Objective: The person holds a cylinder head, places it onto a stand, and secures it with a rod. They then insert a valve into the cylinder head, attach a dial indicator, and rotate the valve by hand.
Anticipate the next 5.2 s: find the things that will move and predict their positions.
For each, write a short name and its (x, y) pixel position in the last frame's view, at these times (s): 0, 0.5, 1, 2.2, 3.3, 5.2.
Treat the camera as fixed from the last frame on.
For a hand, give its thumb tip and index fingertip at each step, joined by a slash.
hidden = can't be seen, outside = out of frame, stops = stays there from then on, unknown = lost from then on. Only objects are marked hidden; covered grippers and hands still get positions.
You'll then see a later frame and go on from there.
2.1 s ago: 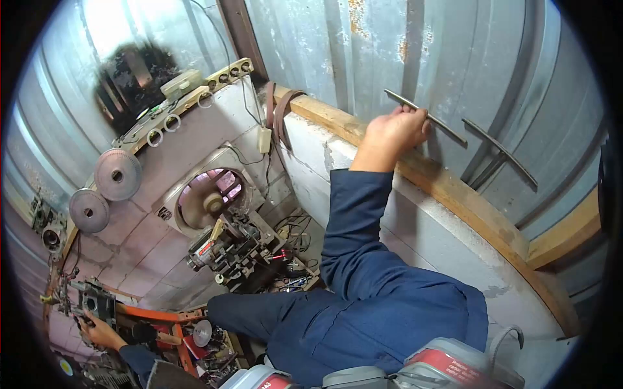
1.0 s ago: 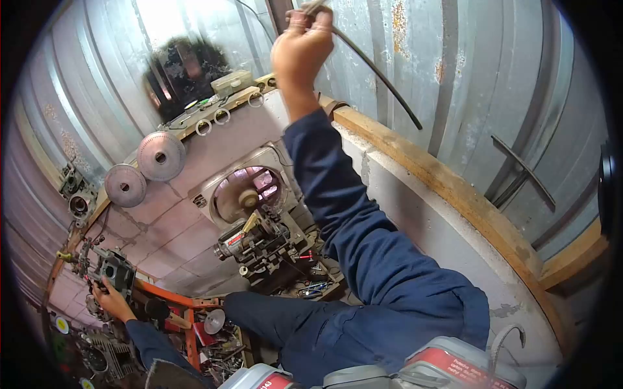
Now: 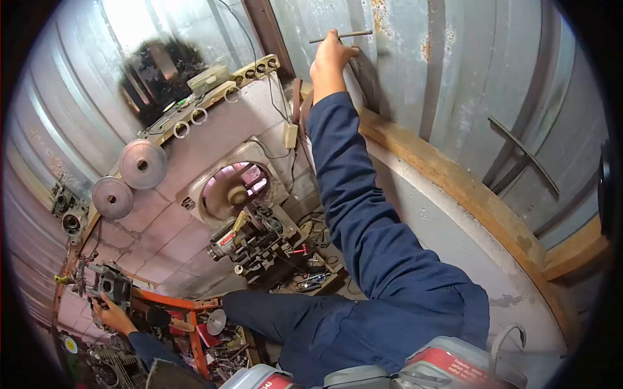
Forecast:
T-handle socket wrench: (349, 53) (363, 83) stops
long T-handle socket wrench: (518, 164) (518, 164) outside (30, 272) (44, 277) hidden
left hand: (101, 293)/(93, 299) (101, 292)/(91, 295) (102, 292)/(95, 294) (65, 284)/(64, 279) (68, 285)/(68, 281) unknown
right hand: (333, 35)/(346, 42) (514, 160)/(514, 151) unknown

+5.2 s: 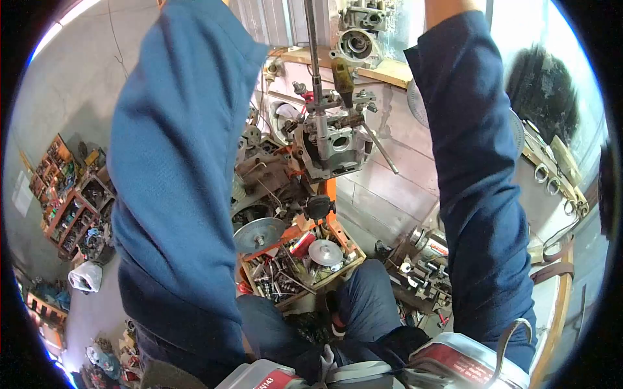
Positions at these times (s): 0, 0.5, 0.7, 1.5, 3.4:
long T-handle socket wrench: hidden hidden hidden (358, 16) outside

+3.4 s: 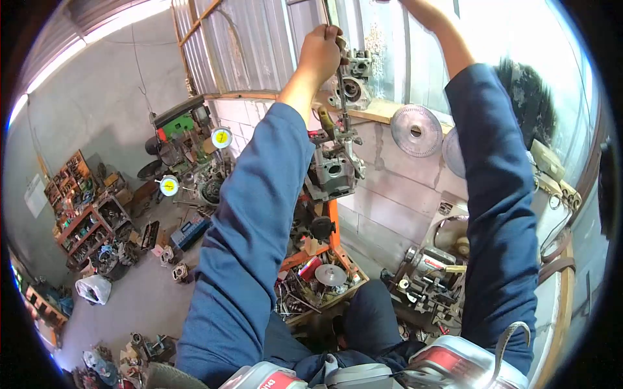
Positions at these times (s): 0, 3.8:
left hand: (332, 26)/(342, 35) outside
right hand: (365, 0)/outside outside

